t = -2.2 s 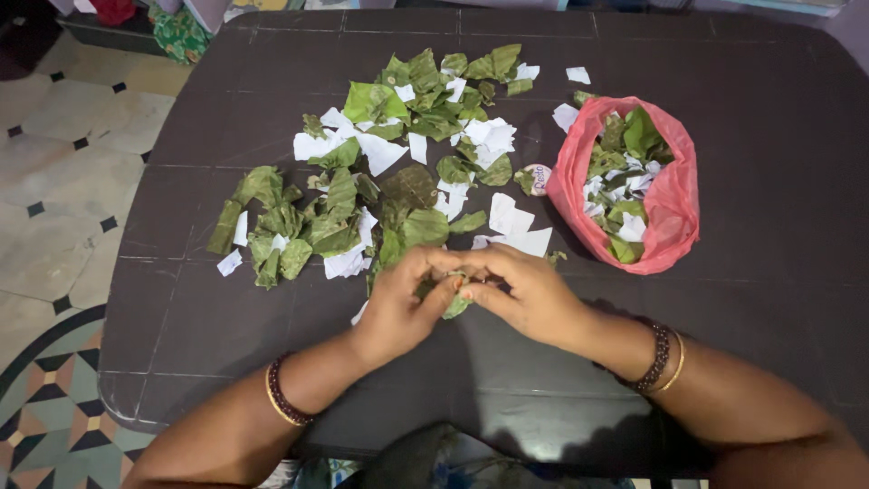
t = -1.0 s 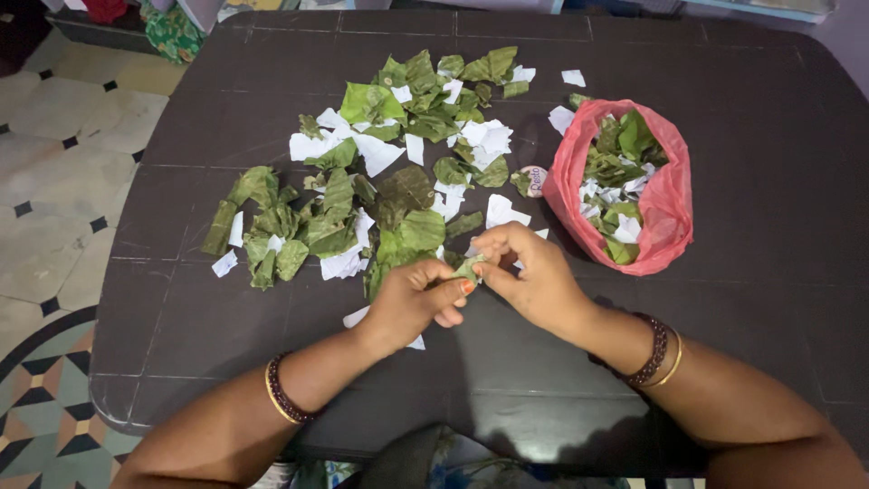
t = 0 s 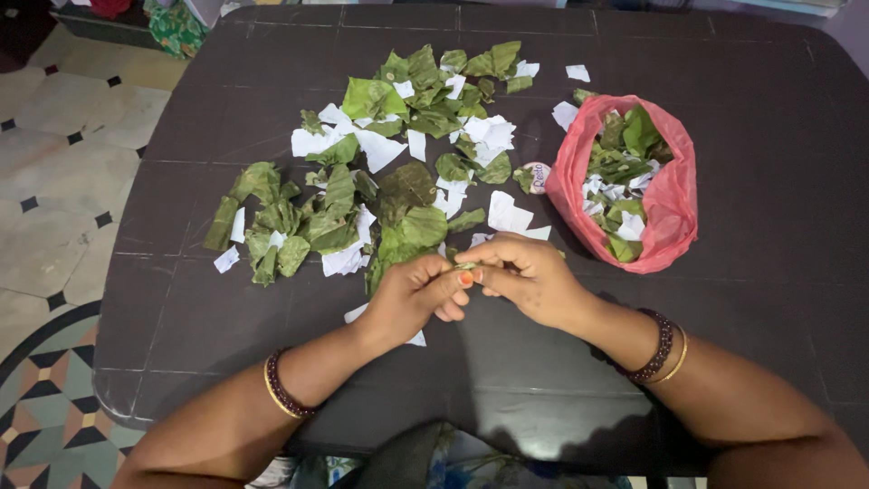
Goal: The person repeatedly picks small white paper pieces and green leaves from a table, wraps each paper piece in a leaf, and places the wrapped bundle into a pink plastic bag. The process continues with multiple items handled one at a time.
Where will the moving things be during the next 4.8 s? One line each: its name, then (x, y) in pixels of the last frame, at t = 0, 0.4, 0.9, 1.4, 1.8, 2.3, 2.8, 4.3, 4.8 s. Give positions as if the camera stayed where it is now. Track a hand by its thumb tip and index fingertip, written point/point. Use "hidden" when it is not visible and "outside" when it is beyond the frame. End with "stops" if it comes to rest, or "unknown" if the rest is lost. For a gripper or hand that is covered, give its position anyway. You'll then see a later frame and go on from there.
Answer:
triangular white paper piece: (534, 234) (534, 234) (534, 234) (534, 234) (534, 234) (501, 244) (494, 255) (468, 278) (458, 281)
left hand: (459, 278)/(462, 286) (454, 273)/(469, 272) (454, 323)/(444, 276) (450, 275)/(449, 262) (436, 254)/(447, 242) (471, 309)/(485, 296) (468, 300)/(480, 284) (463, 278)/(458, 255) (451, 271)/(461, 267)
right hand: (477, 275)/(462, 261) (479, 274)/(470, 264) (629, 167)/(621, 158) (593, 192)/(577, 181) (588, 199)/(588, 194) (525, 267)/(508, 244) (513, 275)/(511, 242) (477, 269)/(460, 245) (479, 278)/(467, 271)

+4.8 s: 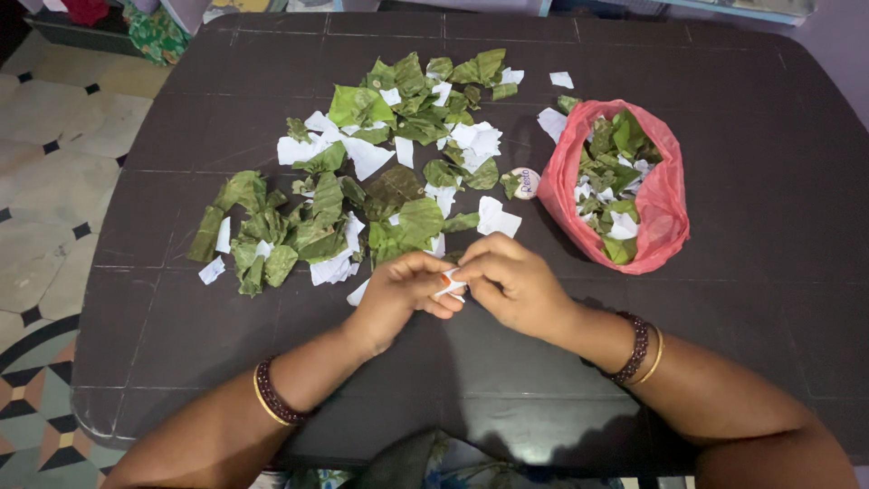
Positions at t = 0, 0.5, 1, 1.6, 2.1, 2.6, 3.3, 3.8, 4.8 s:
triangular white paper piece: (451, 284) (457, 280) (457, 282) (462, 277) (462, 290) (467, 282) (477, 269) hidden hidden
left hand: (442, 276)/(452, 272) (447, 273)/(452, 273) (450, 282)/(454, 270) (453, 285)/(468, 282) (457, 291)/(458, 295) (456, 297)/(466, 292) (449, 277)/(459, 282) (441, 271)/(449, 263) (456, 297)/(465, 279)
right hand: (471, 283)/(458, 275) (464, 275)/(468, 273) (465, 287)/(454, 272) (471, 281)/(464, 267) (467, 306)/(457, 282) (464, 305)/(479, 292) (482, 286)/(484, 267) (659, 142)/(648, 130) (493, 244)/(487, 214)

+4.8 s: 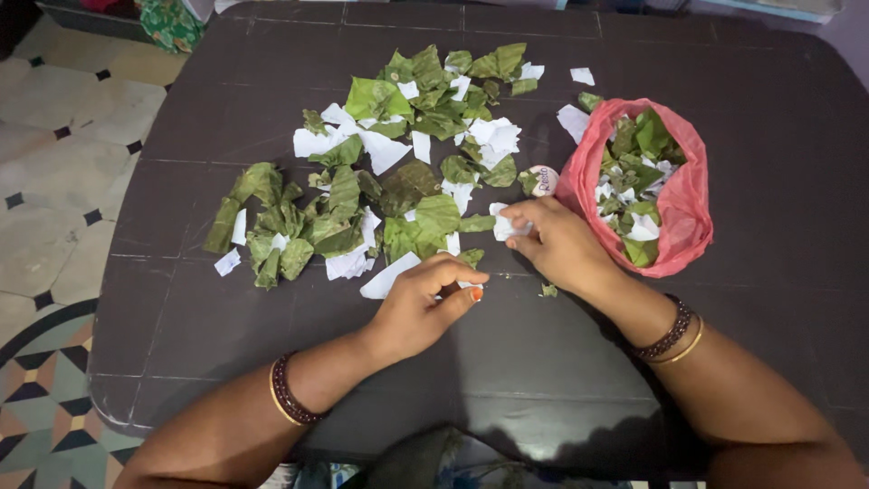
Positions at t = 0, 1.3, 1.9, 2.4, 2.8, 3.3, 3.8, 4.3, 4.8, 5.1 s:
squarish white paper piece: (508, 223) (466, 289) (473, 278) (476, 287) (473, 285) (469, 283) (479, 287) (466, 271) (477, 278) (474, 272)
left hand: (472, 296)/(482, 278) (463, 286)/(460, 291) (463, 273)/(469, 284) (466, 288)/(469, 298) (466, 284)/(474, 281) (456, 281)/(459, 284) (468, 286)/(471, 290) (453, 266)/(456, 279) (464, 276)/(472, 296) (468, 286)/(477, 285)
right hand: (510, 244)/(504, 212) (472, 303)/(460, 269) (482, 284)/(479, 271) (478, 299)/(464, 278) (484, 283)/(473, 271) (492, 282)/(464, 267) (481, 293)/(478, 282) (484, 285)/(463, 250) (480, 286)/(471, 272) (483, 281)/(481, 268)

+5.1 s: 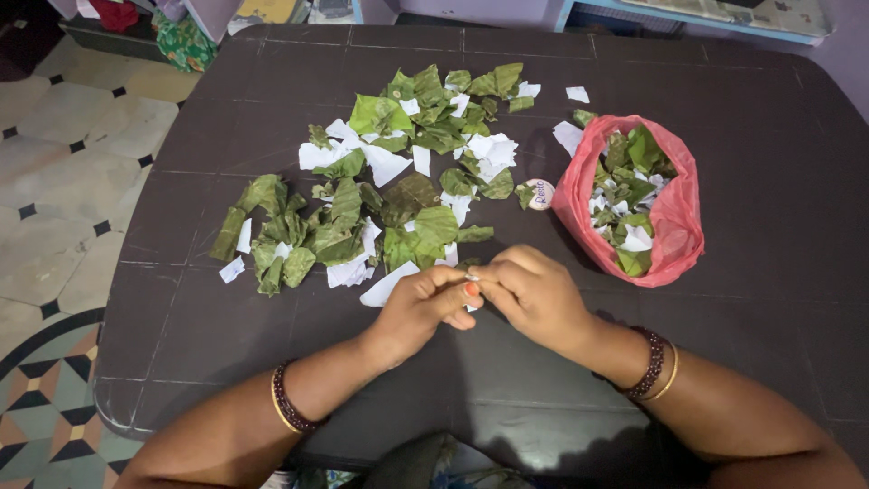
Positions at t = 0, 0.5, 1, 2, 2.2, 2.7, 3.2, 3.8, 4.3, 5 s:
squarish white paper piece: (471, 277) (470, 283) (469, 288) (473, 290) (475, 294) (579, 196) hidden hidden hidden hidden
small green leaf piece: (470, 265) (470, 265) (470, 265) (470, 265) (470, 265) (470, 265) (470, 265) (481, 264) (488, 263) (466, 291)
large white paper piece: (386, 285) (386, 285) (386, 285) (386, 285) (386, 285) hidden hidden (435, 300) (444, 303) (438, 322)
broad light green leaf: (436, 225) (436, 225) (436, 225) (436, 225) (436, 225) (436, 225) (453, 237) (456, 240) (458, 229) (458, 229)
left hand: (466, 290)/(475, 290) (470, 299)/(467, 297) (470, 300)/(469, 298) (466, 296)/(471, 298) (465, 294)/(469, 294) (458, 282)/(453, 255) (441, 286)/(439, 278) (439, 288)/(435, 276) (453, 280)/(452, 268) (451, 278)/(456, 283)
right hand: (480, 286)/(478, 272) (473, 305)/(469, 286) (471, 310)/(480, 293) (475, 304)/(461, 271) (474, 306)/(454, 278) (583, 210)/(580, 190) (628, 205)/(618, 185) (479, 299)/(473, 278) (486, 280)/(486, 254) (466, 307)/(456, 277)

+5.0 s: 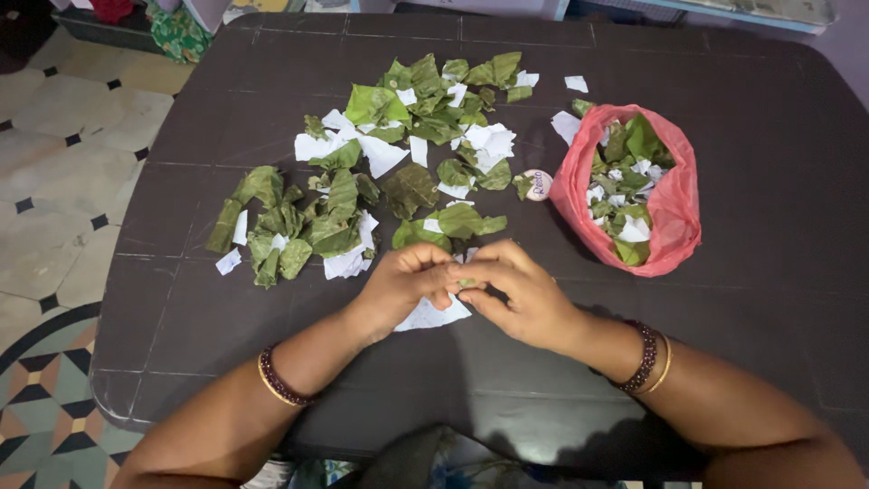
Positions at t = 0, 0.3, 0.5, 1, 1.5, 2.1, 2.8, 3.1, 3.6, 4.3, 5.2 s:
narrow green leaf piece: (492, 224) (492, 224) (492, 224) (492, 224) (492, 224) (492, 224) (469, 244) (461, 260) (472, 277) stops
left hand: (450, 270)/(455, 275) (459, 278)/(465, 285) (458, 280)/(469, 283) (457, 280)/(466, 281) (443, 268)/(449, 249) (434, 248)/(434, 230) (467, 288)/(468, 256) (458, 274)/(458, 252) (463, 286)/(463, 278) (455, 275)/(460, 266) (452, 278)/(449, 244)
right hand: (466, 299)/(455, 269) (472, 291)/(463, 267) (478, 282)/(477, 267) (480, 282)/(468, 262) (608, 202)/(602, 197) (585, 209)/(584, 197) (497, 256)/(485, 230) (476, 271)/(470, 243) (481, 270)/(468, 262) (476, 268)/(471, 267) (470, 289)/(458, 266)

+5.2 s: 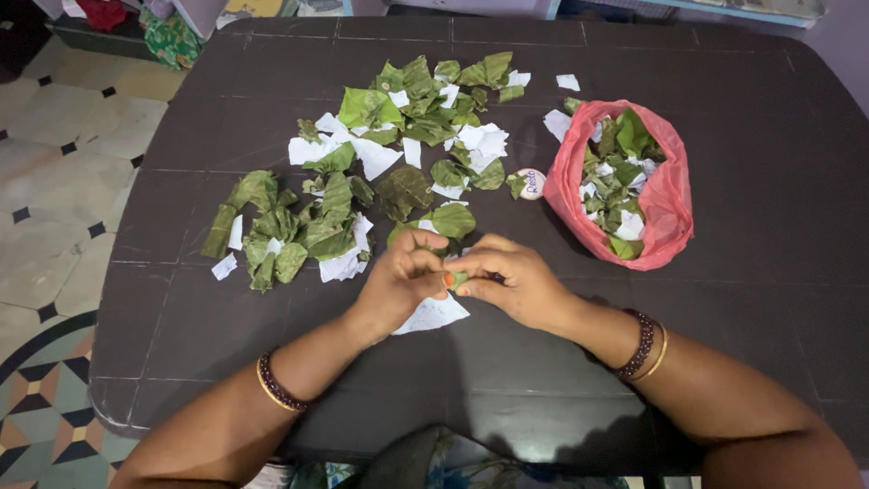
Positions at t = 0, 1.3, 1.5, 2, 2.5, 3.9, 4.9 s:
large white paper piece: (433, 314) (433, 314) (433, 314) (433, 314) (433, 314) (456, 265) (463, 284)
left hand: (446, 279)/(443, 245) (452, 282)/(463, 280) (462, 298)/(465, 280) (446, 267)/(449, 253) (446, 284)/(449, 264) (434, 272)/(436, 258) (454, 285)/(455, 293)
right hand: (464, 289)/(452, 267) (485, 280)/(484, 266) (579, 193)/(587, 188) (626, 197)/(618, 183) (530, 292)/(532, 276) (469, 280)/(465, 239) (468, 278)/(460, 282)

